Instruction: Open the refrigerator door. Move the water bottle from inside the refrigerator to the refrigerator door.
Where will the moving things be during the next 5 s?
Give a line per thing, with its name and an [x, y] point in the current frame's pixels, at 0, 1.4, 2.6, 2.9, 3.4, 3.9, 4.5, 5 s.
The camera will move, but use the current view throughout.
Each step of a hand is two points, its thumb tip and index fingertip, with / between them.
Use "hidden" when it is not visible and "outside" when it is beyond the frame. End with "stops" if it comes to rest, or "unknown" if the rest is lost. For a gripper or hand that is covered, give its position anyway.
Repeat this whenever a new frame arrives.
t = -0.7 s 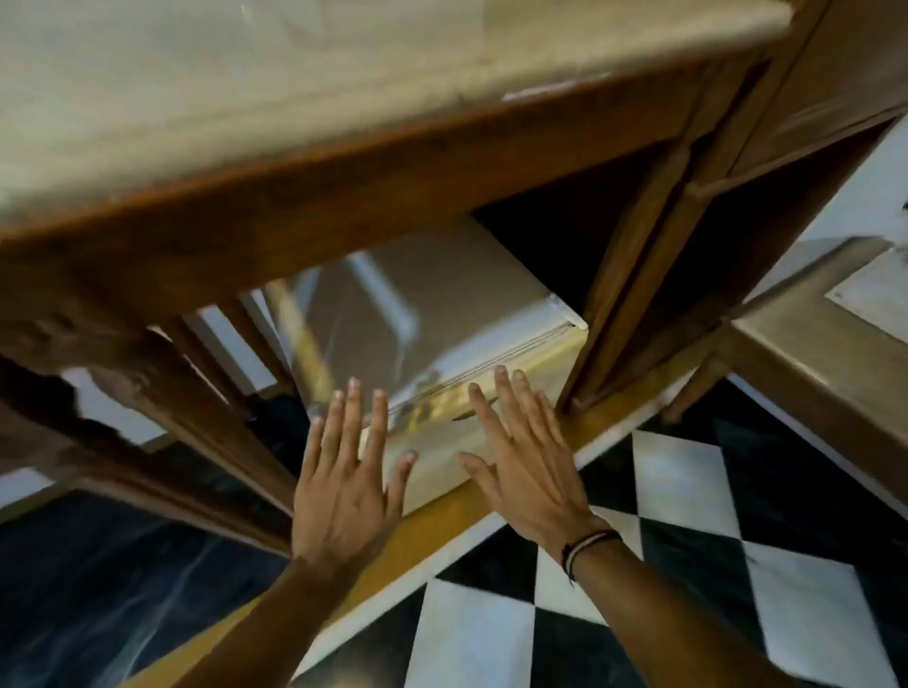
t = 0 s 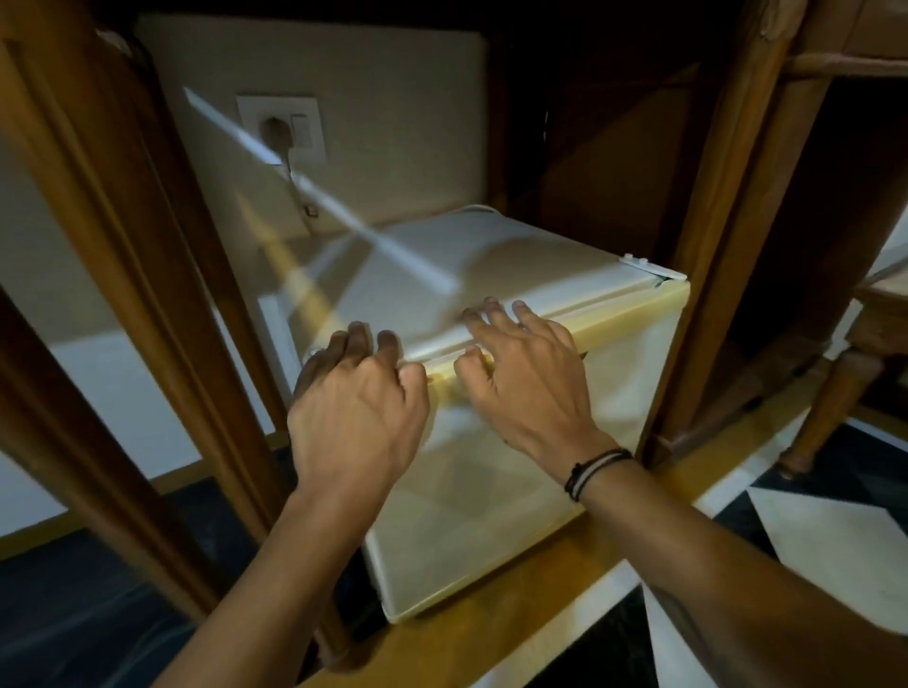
white mini refrigerator door: [518, 454] [881, 575] stops
clear water bottle with pink cap: hidden [679, 608] [638, 489] [622, 511] stops
clear water bottle with pink cap: hidden [441, 381] [441, 381] [441, 381] [441, 373] [455, 383] [659, 498] [678, 508]
left hand: [394, 362]/[384, 378] [402, 394]/[366, 330] [395, 397]/[366, 327] [401, 392]/[361, 329] [394, 394]/[366, 329] [398, 397]/[364, 329] [405, 394]/[355, 329] [392, 402]/[349, 334]
right hand: [472, 353]/[472, 319] [716, 559]/[705, 547] [653, 440]/[651, 408] [611, 420]/[619, 391] [451, 402]/[465, 384] [487, 406]/[491, 406] [670, 418]/[658, 410] [676, 430]/[674, 415]

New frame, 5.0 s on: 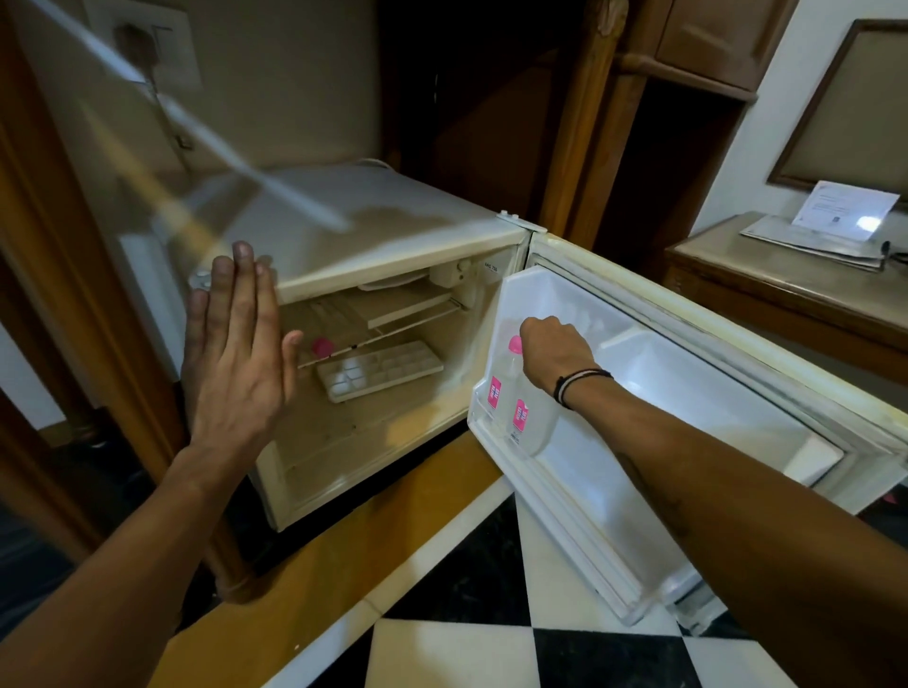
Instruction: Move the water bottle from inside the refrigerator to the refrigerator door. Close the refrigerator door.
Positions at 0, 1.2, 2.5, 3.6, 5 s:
white mini refrigerator door: [674, 426] [674, 426] [674, 426] [581, 444] [446, 268]
clear water bottle with pink cap: [305, 328] [318, 324] [564, 448] [489, 452] hidden
left hand: [287, 320]/[240, 254] [283, 327]/[248, 262] [294, 330]/[248, 263] [221, 350]/[179, 300] [309, 268]/[257, 237]
right hand: [534, 350]/[534, 340] [338, 345]/[341, 331] [561, 374]/[553, 363] [535, 327]/[546, 291] [365, 240]/[386, 221]

